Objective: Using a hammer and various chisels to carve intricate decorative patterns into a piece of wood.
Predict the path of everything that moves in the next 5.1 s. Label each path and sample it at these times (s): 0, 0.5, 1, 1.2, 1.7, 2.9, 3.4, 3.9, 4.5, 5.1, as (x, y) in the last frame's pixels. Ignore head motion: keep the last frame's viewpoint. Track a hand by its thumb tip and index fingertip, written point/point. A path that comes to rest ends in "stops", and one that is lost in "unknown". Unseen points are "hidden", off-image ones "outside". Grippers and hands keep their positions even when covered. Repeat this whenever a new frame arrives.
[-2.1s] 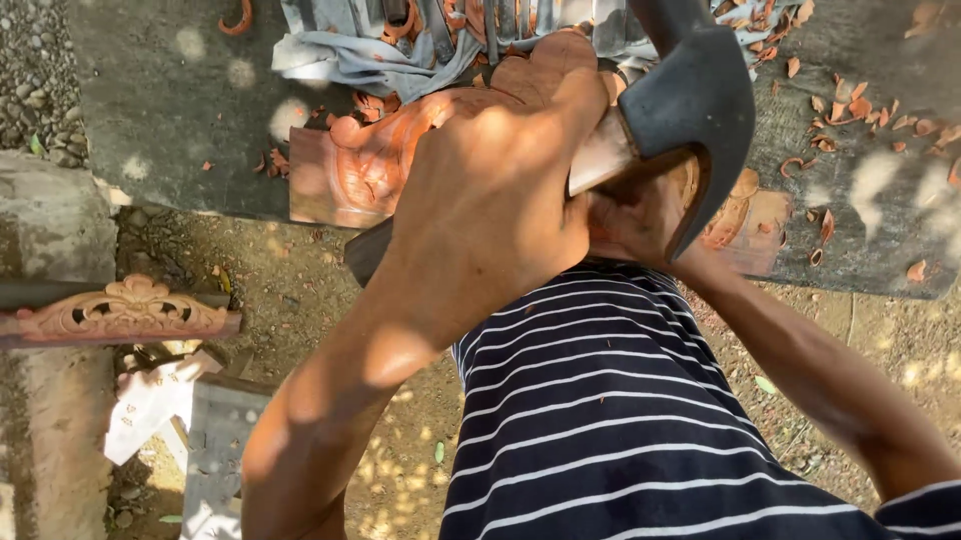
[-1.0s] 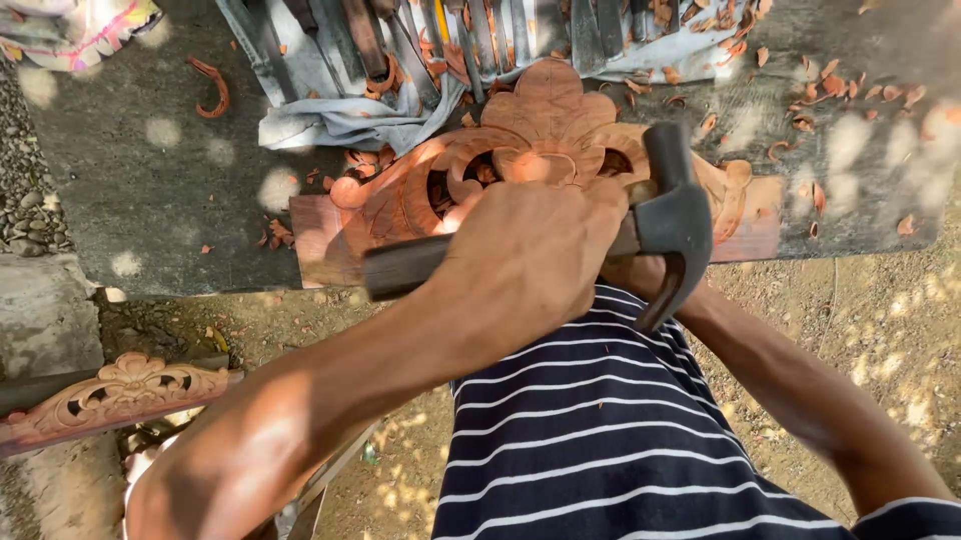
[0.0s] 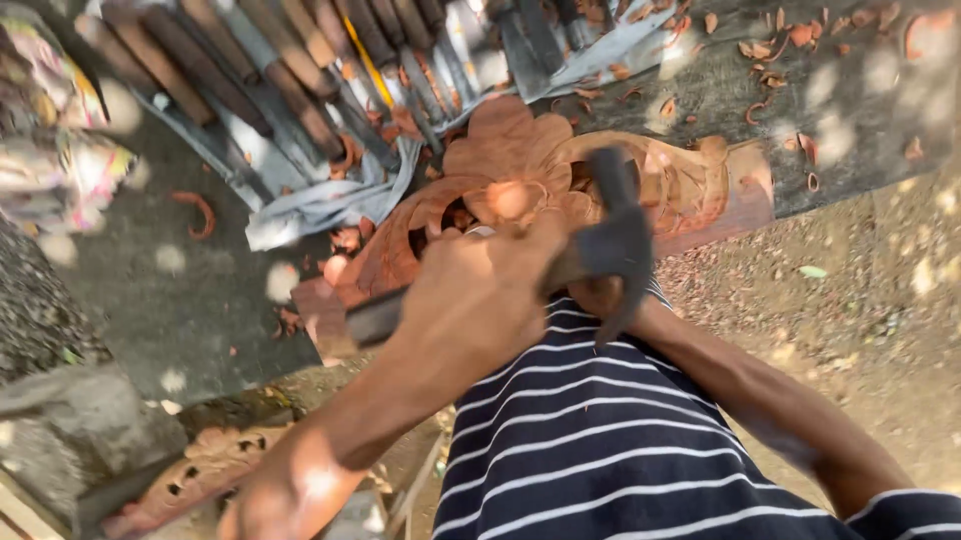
claw hammer with dark wooden handle: (541, 270) (386, 313) (353, 315) (336, 299) (226, 299) (273, 364) hidden hidden (371, 318) (353, 298)
wooden-handled carving gouge: hidden (787, 212) (651, 139) (513, 302) (530, 268) (564, 311) (517, 268) (551, 285) (781, 267) (660, 297)
left hand: (526, 278)/(535, 241) (407, 317)/(377, 310) (381, 311)/(361, 293) (376, 282)/(349, 277) (307, 300)/(250, 327) (321, 370)/(290, 341) unknown
right hand: (578, 263)/(572, 248) (707, 217)/(728, 200) (648, 197)/(638, 152) (523, 326)/(507, 290) (522, 301)/(525, 280) (554, 315)/(555, 311) (508, 260)/(519, 277) (557, 252)/(528, 267) (797, 283)/(742, 273) (592, 291)/(600, 280)

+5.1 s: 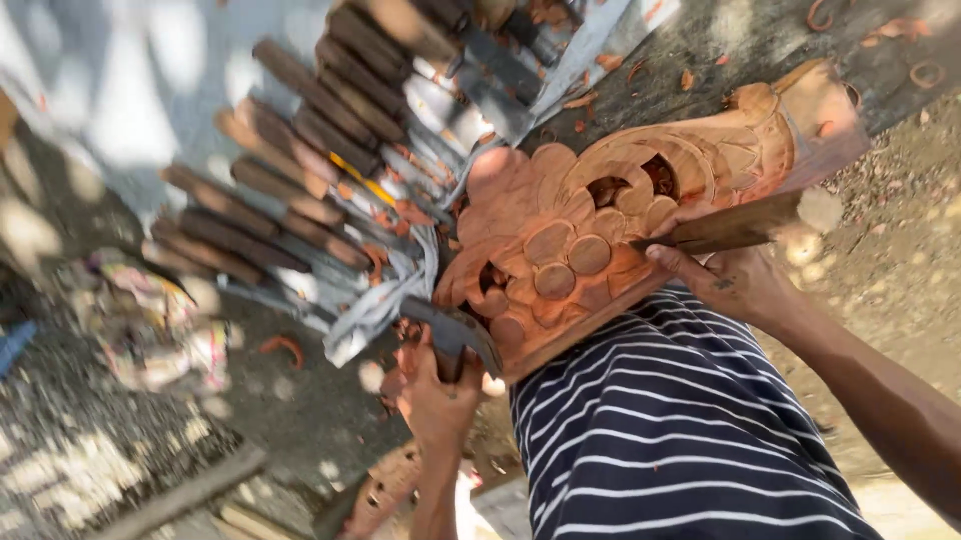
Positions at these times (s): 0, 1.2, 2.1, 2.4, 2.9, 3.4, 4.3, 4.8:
claw hammer with dark wooden handle: (447, 348) (626, 280) (585, 218) (686, 272) (621, 237) (694, 238) (619, 230) (436, 335)
wooden-handled carving gouge: (728, 228) hidden hidden hidden hidden hidden hidden (905, 58)
left hand: (468, 349)/(425, 321) (609, 303)/(623, 245) (556, 248)/(572, 173) (623, 283)/(666, 221) (621, 253)/(621, 226) (635, 251)/(677, 172) (589, 234)/(606, 227) (462, 340)/(438, 340)
right hand: (654, 252)/(658, 237) (605, 218)/(617, 198) (629, 221)/(637, 207) (643, 216)/(652, 201) (664, 235)/(678, 217) (683, 223)/(695, 209) (735, 134)/(746, 134) (792, 77)/(805, 66)

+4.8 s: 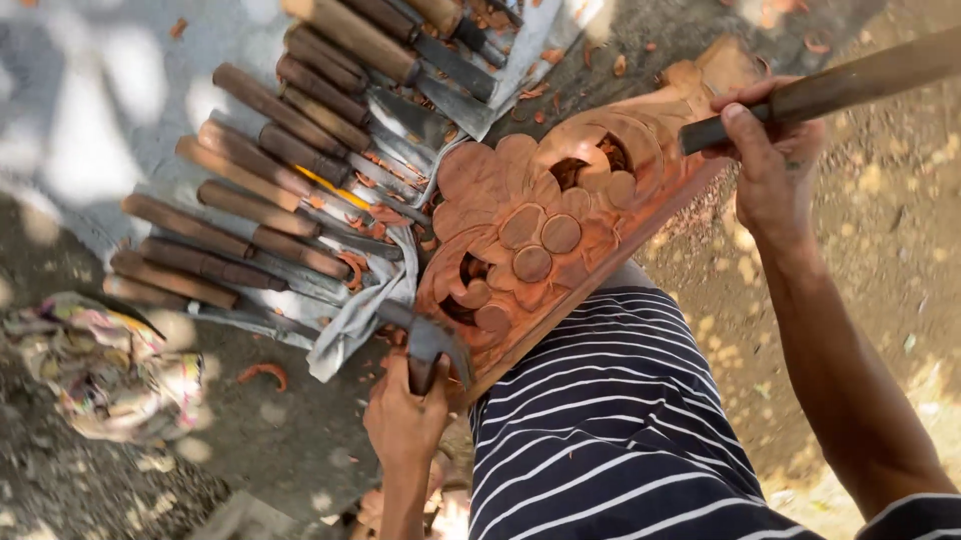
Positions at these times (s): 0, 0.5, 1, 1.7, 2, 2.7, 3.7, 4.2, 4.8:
claw hammer with dark wooden handle: (420, 357) (447, 415) (450, 393) (454, 383) (459, 382) (442, 378) (507, 410) (777, 363) (789, 402)
wooden-handled carving gouge: (818, 94) (748, 73) (753, 69) (719, 20) (607, 78) (576, 97) (472, 180) (395, 169) (452, 142)
left hand: (447, 360)/(422, 363) (465, 411)/(426, 397) (467, 387)/(447, 410) (464, 382)/(431, 378) (461, 393)/(440, 396) (448, 406)/(424, 397) (521, 419)/(511, 443) (762, 355)/(766, 355) (797, 411)/(772, 401)
right hand: (734, 109)/(742, 101) (688, 102)/(705, 86) (697, 96)/(711, 84) (658, 67)/(664, 46) (611, 134)/(604, 130) (554, 149)/(550, 140) (527, 245)/(503, 235) (403, 179)/(393, 166) (459, 147)/(452, 139)

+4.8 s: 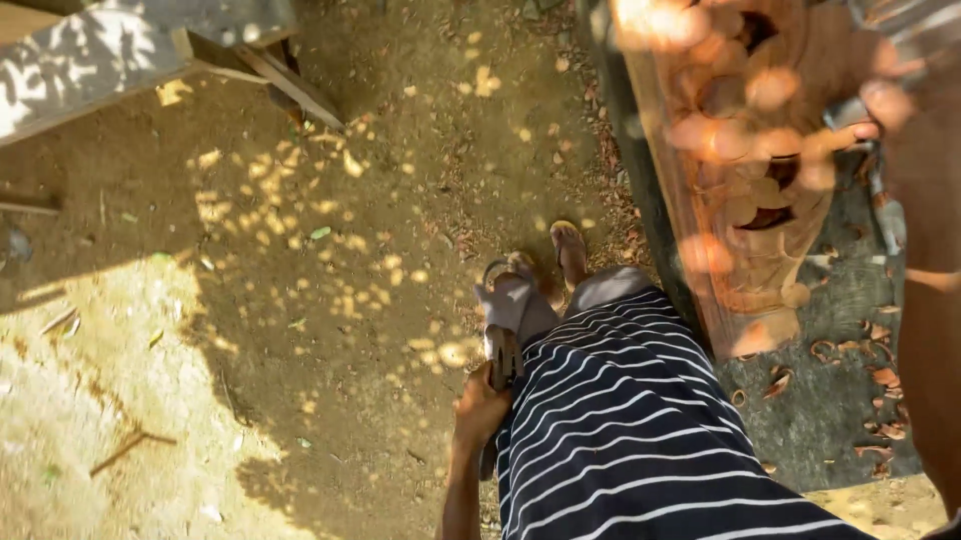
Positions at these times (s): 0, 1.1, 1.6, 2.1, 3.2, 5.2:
claw hammer with dark wooden handle: (495, 382) (795, 156) (792, 145) (788, 135) (788, 135) hidden
wooden-handled carving gouge: (886, 90) hidden hidden hidden hidden outside
left hand: (507, 391)/(504, 372) (758, 195)/(772, 149) (464, 383)/(459, 380) (417, 394)/(420, 383) (490, 326)/(494, 316) unknown

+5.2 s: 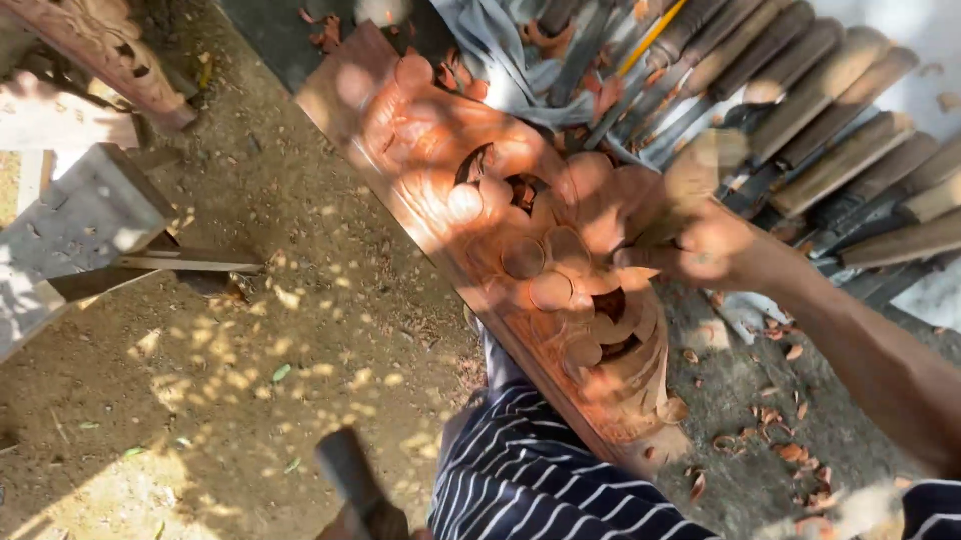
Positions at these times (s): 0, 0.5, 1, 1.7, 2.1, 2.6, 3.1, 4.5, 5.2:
claw hammer with dark wooden handle: hidden hidden (380, 515) (327, 353) (225, 385) (92, 426) (104, 227) (487, 191) (517, 173)
wooden-handled carving gouge: (671, 202) (556, 176) (509, 190) (514, 186) (504, 193) (515, 203) (509, 197) hidden hidden
right hand: (627, 266)/(617, 253) (559, 241)/(560, 223) (540, 243)/(552, 208) (554, 237)/(530, 226) (534, 250)/(537, 226) (555, 235)/(540, 235) (554, 223)/(528, 209) (550, 232)/(513, 183) (551, 224)/(530, 202)

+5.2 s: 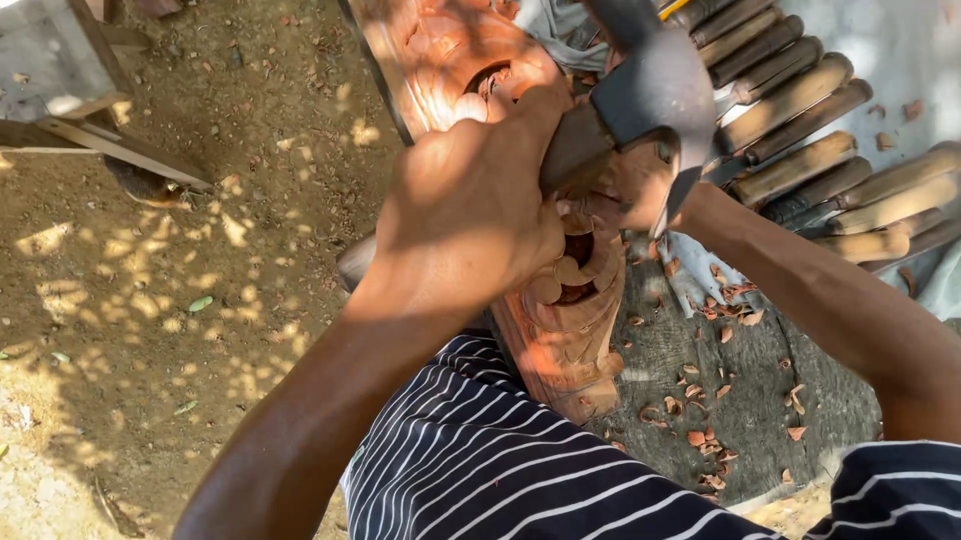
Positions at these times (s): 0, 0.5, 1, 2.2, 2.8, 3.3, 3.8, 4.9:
claw hammer with dark wooden handle: (571, 150) (613, 115) outside (584, 210) (427, 343) (333, 353) (380, 364) (485, 349)
wooden-handled carving gouge: hidden hidden (605, 144) hidden (683, 335) (593, 310) (605, 310) (766, 311)
left hand: (546, 206)/(554, 96) (568, 175)/(575, 71) (580, 72)/outside (563, 237)/(561, 202) (450, 355)/(439, 341) (383, 370)/(357, 334) (425, 382)/(397, 353) (510, 373)/(503, 341)
right hand: (580, 207)/(561, 181) (592, 199)/(570, 170) (595, 212)/(574, 185) (593, 244)/(574, 195) (662, 368)/(652, 340) (568, 374)/(583, 318) (589, 349)/(596, 316) (819, 296)/(764, 288)

